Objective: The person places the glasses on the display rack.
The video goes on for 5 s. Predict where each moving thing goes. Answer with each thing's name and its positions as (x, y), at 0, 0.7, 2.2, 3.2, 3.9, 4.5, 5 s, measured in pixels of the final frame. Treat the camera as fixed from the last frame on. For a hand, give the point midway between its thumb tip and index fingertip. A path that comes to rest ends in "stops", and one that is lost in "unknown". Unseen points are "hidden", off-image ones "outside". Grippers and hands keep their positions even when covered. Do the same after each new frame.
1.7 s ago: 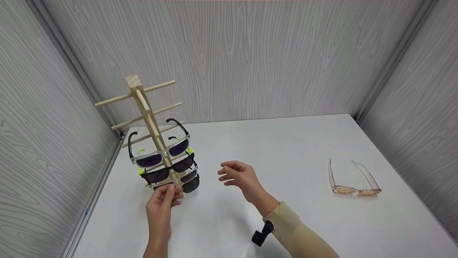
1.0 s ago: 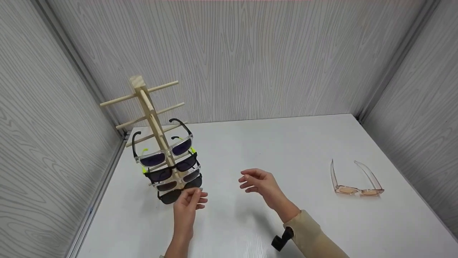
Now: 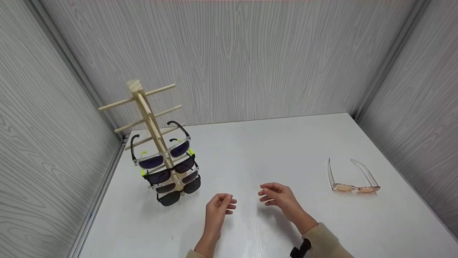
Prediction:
left hand: (228, 192) (253, 193) (292, 181) (317, 178) (323, 179) (329, 181) (332, 181)
right hand: (259, 184) (282, 187) (339, 192) (370, 188) (378, 186) (374, 183) (372, 182)

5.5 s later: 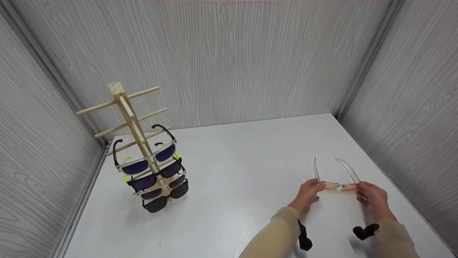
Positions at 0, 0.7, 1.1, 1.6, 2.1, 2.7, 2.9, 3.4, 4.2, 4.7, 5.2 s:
clear peach-tinted glasses: (341, 186) (340, 187) (336, 185) (330, 186) (323, 190) (312, 190) (308, 190) (294, 191) (271, 194) (261, 194) (252, 195)
left hand: (319, 179) (320, 179) (314, 177) (306, 175) (298, 179) (288, 180) (284, 179) (271, 180) (246, 186) (236, 188) (225, 191)
right hand: (354, 179) (356, 178) (352, 176) (346, 177) (340, 181) (330, 182) (325, 182) (314, 181) (290, 182) (280, 180) (270, 180)

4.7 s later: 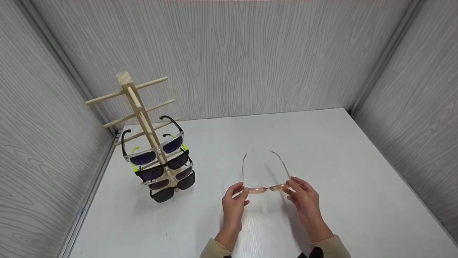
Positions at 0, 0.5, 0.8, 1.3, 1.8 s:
clear peach-tinted glasses: (268, 188) (259, 189) (253, 187) (250, 184) (245, 175)
left hand: (242, 182) (232, 184) (225, 183) (219, 181) (213, 175)
right hand: (287, 176) (277, 175) (271, 172) (266, 166) (261, 154)

